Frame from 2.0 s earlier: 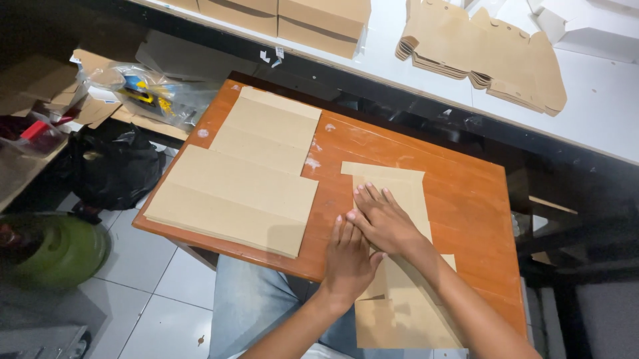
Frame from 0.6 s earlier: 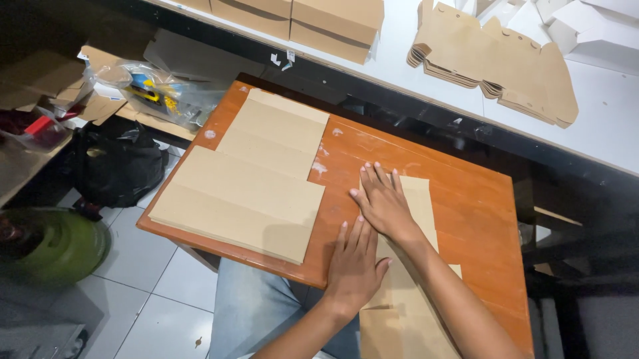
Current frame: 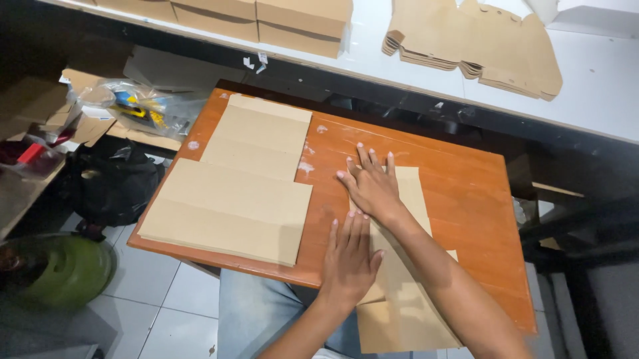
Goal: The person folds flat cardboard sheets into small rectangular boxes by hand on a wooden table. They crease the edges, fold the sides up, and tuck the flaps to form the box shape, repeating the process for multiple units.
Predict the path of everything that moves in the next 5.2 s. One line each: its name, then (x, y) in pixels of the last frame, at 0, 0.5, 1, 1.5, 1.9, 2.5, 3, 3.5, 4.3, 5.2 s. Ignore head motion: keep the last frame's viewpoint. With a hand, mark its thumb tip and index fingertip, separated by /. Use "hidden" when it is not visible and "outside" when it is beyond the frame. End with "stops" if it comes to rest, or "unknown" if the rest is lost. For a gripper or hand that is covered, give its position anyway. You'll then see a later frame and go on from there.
brown cardboard box blank: (397, 261) (406, 260) (406, 259) (404, 258) (404, 258) (404, 260) (404, 261) (400, 260) (392, 249) (392, 249)
right hand: (340, 174)/(347, 163) (408, 194)/(421, 165) (413, 185)/(412, 167) (393, 189)/(403, 166) (395, 183)/(401, 167) (409, 186)/(409, 175) (401, 190)/(403, 168) (408, 225)/(408, 205) (417, 225)/(424, 207) (422, 272)/(430, 249)

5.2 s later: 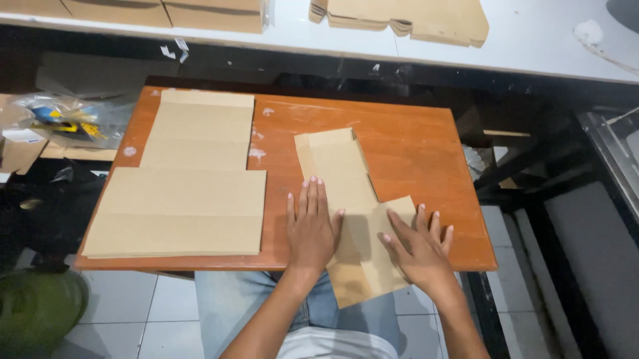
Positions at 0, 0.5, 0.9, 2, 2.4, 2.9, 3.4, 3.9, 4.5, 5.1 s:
brown cardboard box blank: (353, 217) (343, 211) (345, 208) (345, 204) (335, 195) (330, 196) (336, 199) (333, 201) (329, 187) (332, 187)
left hand: (342, 210)/(320, 182) (337, 204)/(315, 180) (354, 212)/(325, 180) (341, 194)/(325, 165) (352, 267)/(341, 226) (364, 278)/(359, 235) (358, 285)/(355, 238) (343, 288)/(330, 273) (365, 259)/(361, 219) (305, 225)/(300, 208)
right hand: (383, 234)/(390, 210) (380, 225)/(372, 210) (366, 223)/(368, 218) (406, 251)/(430, 224) (363, 275)/(367, 261) (378, 269)/(380, 237) (401, 280)/(401, 271) (373, 276)/(376, 233) (367, 203)/(367, 194) (366, 186)/(365, 183)

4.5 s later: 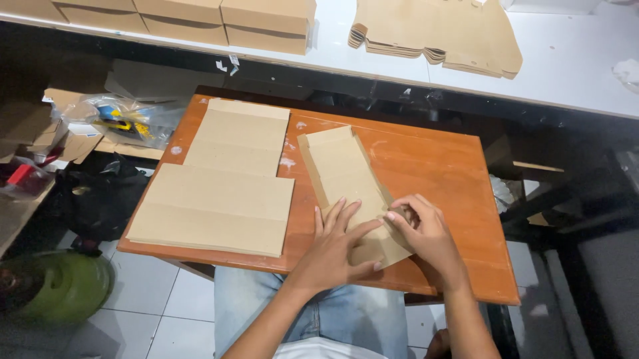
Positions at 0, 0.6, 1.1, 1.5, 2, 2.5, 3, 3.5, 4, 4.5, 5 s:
brown cardboard box blank: (353, 195) (356, 196) (352, 198) (360, 217) (358, 222) (355, 224) (353, 220) (347, 215) (347, 214) (360, 226) (356, 228)
left hand: (382, 268)/(382, 229) (327, 229)/(324, 213) (324, 224)/(316, 176) (335, 203)/(317, 163) (320, 191)/(318, 156) (327, 195)/(330, 163) (314, 190)/(323, 153) (296, 174)/(319, 152) (299, 185)/(314, 173) (320, 255)/(333, 234) (319, 260)/(329, 234)
right hand: (388, 216)/(389, 207) (389, 200)/(388, 197) (386, 208)/(391, 177) (385, 186)/(403, 149) (399, 189)/(403, 154) (397, 182)/(394, 155) (401, 212)/(407, 174) (382, 233)/(383, 205) (389, 226)/(386, 203) (383, 222)/(397, 192) (405, 239)/(391, 209)

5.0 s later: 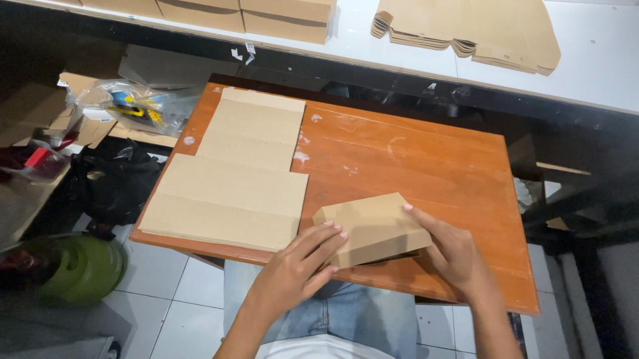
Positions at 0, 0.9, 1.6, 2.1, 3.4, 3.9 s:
brown cardboard box blank: (372, 230) (372, 234) (374, 234) (371, 231) (366, 217) (334, 132)
left hand: (333, 263)/(345, 237) (335, 267)/(350, 238) (334, 265)/(353, 247) (332, 260)/(352, 247) (333, 253)/(329, 223) (256, 205)/(258, 197)
right hand: (422, 244)/(409, 212) (425, 260)/(419, 235) (428, 256)/(424, 237) (420, 253)/(419, 239) (401, 242)/(390, 189) (376, 161)/(374, 109)

